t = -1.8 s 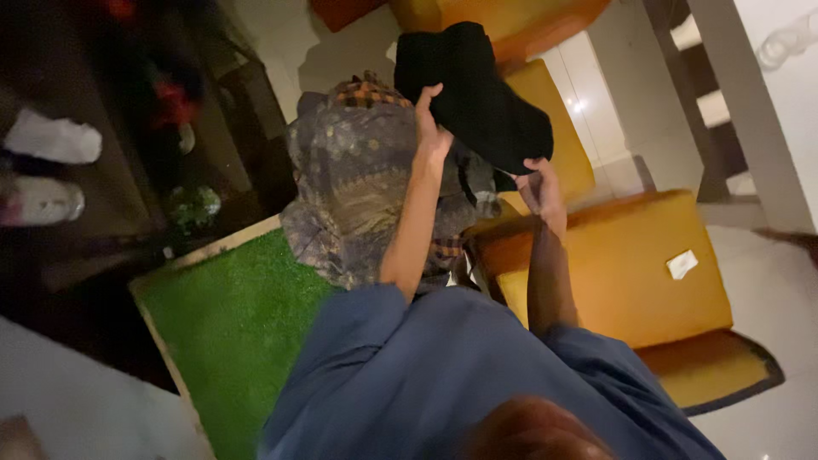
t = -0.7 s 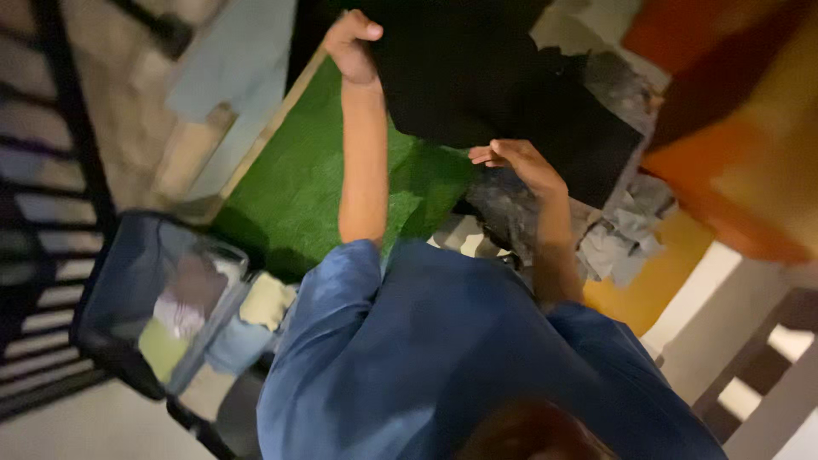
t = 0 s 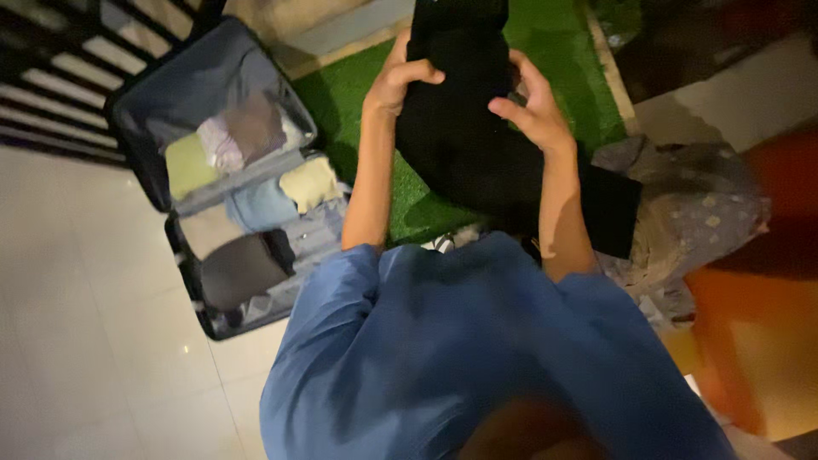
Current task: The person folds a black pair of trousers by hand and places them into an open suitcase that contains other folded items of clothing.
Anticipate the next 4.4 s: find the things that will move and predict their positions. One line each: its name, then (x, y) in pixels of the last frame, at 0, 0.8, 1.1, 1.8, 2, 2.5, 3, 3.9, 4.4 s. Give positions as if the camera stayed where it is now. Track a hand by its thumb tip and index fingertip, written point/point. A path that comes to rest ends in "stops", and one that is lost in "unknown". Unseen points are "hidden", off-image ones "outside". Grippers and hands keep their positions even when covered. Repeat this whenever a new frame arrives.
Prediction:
black trousers: (470, 134) (458, 116) (474, 98) (474, 104) (473, 108) (484, 111) (482, 121) (484, 151) (484, 152)
left hand: (432, 79)/(447, 27) (348, 38)/(329, 51) (331, 46)/(326, 37) (338, 38)/(334, 34) (336, 38)/(331, 34) (339, 55)/(331, 51) (329, 60)/(333, 64) (445, 61)/(439, 73) (445, 66)/(442, 66)
right hand: (490, 106)/(498, 50) (505, 42)/(529, 18) outside (545, 49)/(548, 13) (547, 34)/(561, 24) outside (545, 38)/(553, 37) (459, 63)/(475, 54) (457, 62)/(465, 61)

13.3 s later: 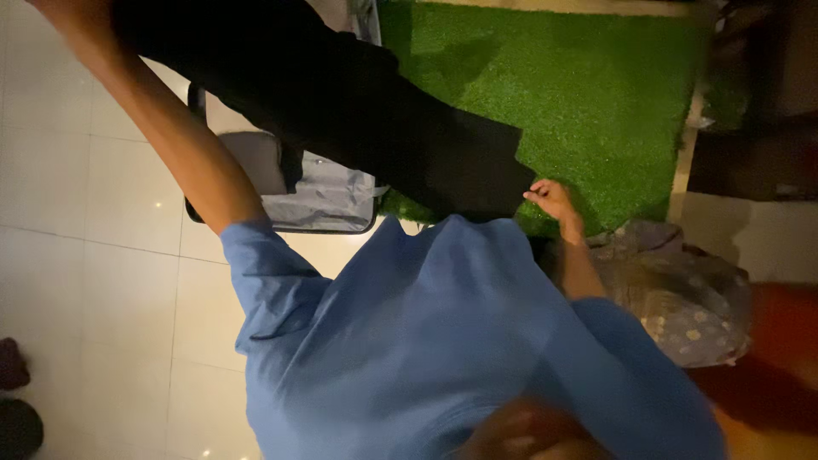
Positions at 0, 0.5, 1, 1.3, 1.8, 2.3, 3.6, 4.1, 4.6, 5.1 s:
black trousers: (339, 105) (320, 113) (318, 125) (318, 126) (318, 132) (348, 116) (405, 89) (390, 117) (440, 136) (463, 113)
right hand: (519, 188)/(527, 184) (508, 175)/(519, 159) (508, 146)/(508, 132) (506, 142)/(502, 131) (504, 136)/(501, 133) (612, 92)/(622, 114) (675, 156)/(683, 159) (627, 168)/(634, 163) (723, 156)/(718, 156) (758, 147)/(765, 147)

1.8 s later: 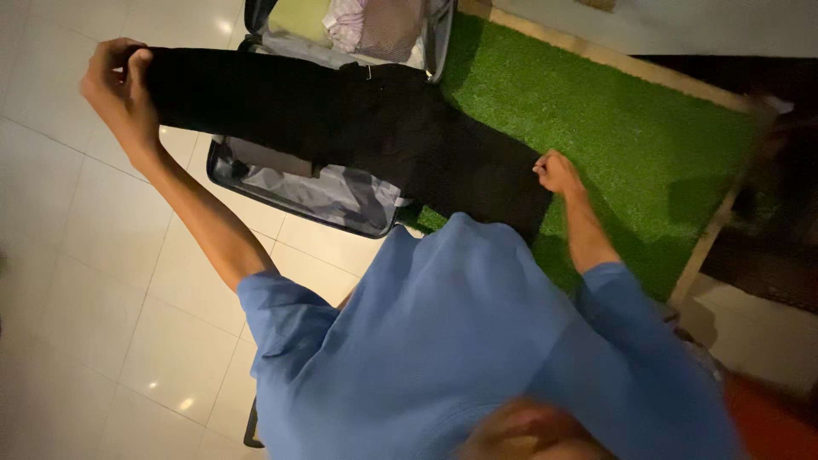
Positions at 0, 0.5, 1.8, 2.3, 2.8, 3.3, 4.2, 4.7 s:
black trousers: (364, 125) (399, 119) (463, 107) (440, 129) (484, 159) (514, 142) (554, 94) (497, 172)
left hand: (143, 50)/(140, 46) (132, 9)/(140, 14) outside outside (281, 26)/(283, 6) (282, 15)/(283, 7) (291, 4)/outside (319, 141)/(317, 137)
right hand: (540, 168)/(538, 164) (660, 154)/(664, 177) (708, 233)/(714, 237) (657, 231)/(665, 228) (752, 243)/(747, 240) (789, 243)/(796, 245) outside (684, 269)/(688, 267)

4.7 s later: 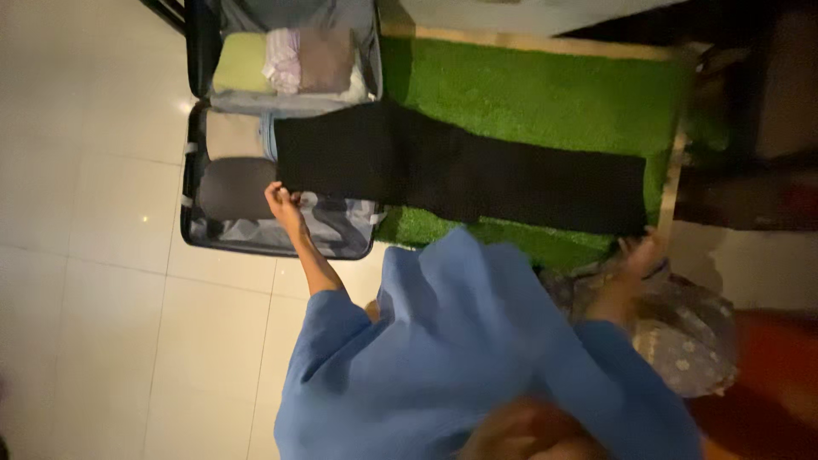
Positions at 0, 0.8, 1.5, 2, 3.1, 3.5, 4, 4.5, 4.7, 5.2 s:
black trousers: (454, 172) (456, 182) (450, 192) (441, 194) (453, 176) (450, 176) (466, 189) (462, 194) (460, 195) (467, 191)
left hand: (280, 180)/(277, 176) (295, 177)/(258, 166) (298, 196)/(273, 195) (296, 193)/(264, 189) (403, 112)/(395, 104) (402, 119)/(393, 107) (385, 154)/(393, 149) (332, 163)/(332, 146) (327, 157)/(325, 146) (307, 167)/(296, 146)
right hand: (651, 225)/(655, 223) (638, 240)/(652, 245) (592, 224)/(628, 220) (552, 228)/(587, 212) (465, 182)/(486, 160) (463, 184)/(486, 161) (410, 168)/(413, 116) (418, 169)/(406, 140) (419, 178)/(404, 147) (433, 186)/(439, 158)

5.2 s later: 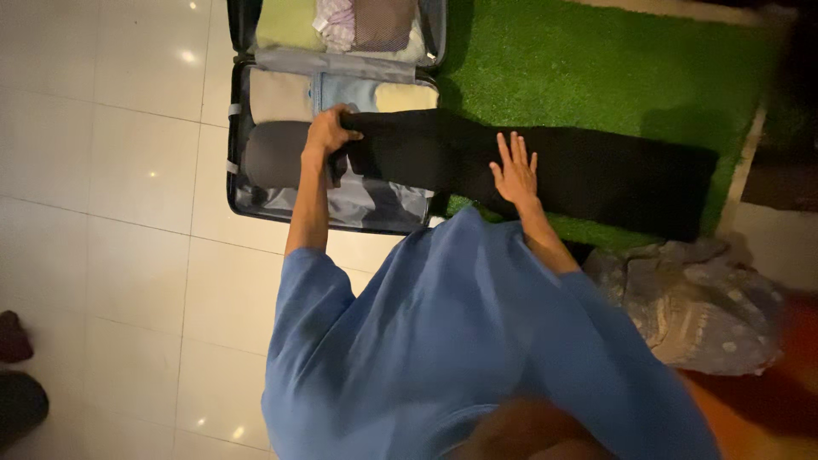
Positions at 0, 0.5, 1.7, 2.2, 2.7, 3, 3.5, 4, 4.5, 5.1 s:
black trousers: (530, 172) (518, 168) (514, 172) (516, 175) (562, 158) (597, 142) (644, 126) (616, 138) (614, 127) (622, 128)
left hand: (360, 138)/(349, 115) (347, 126)/(342, 116) (348, 141)/(343, 134) (347, 145)/(342, 137) (359, 161)/(358, 154) (384, 191)/(383, 183) (430, 202)/(429, 196) (449, 204)/(422, 207) (519, 145)/(489, 130) (520, 161)/(526, 150)
right hand: (492, 165)/(502, 134) (603, 181)/(635, 173) (670, 217)/(706, 234) (698, 206)/(713, 205) (808, 133)/outside outside outside (717, 99)/(721, 84) (609, 169)/(624, 135) (614, 170)/(628, 137)

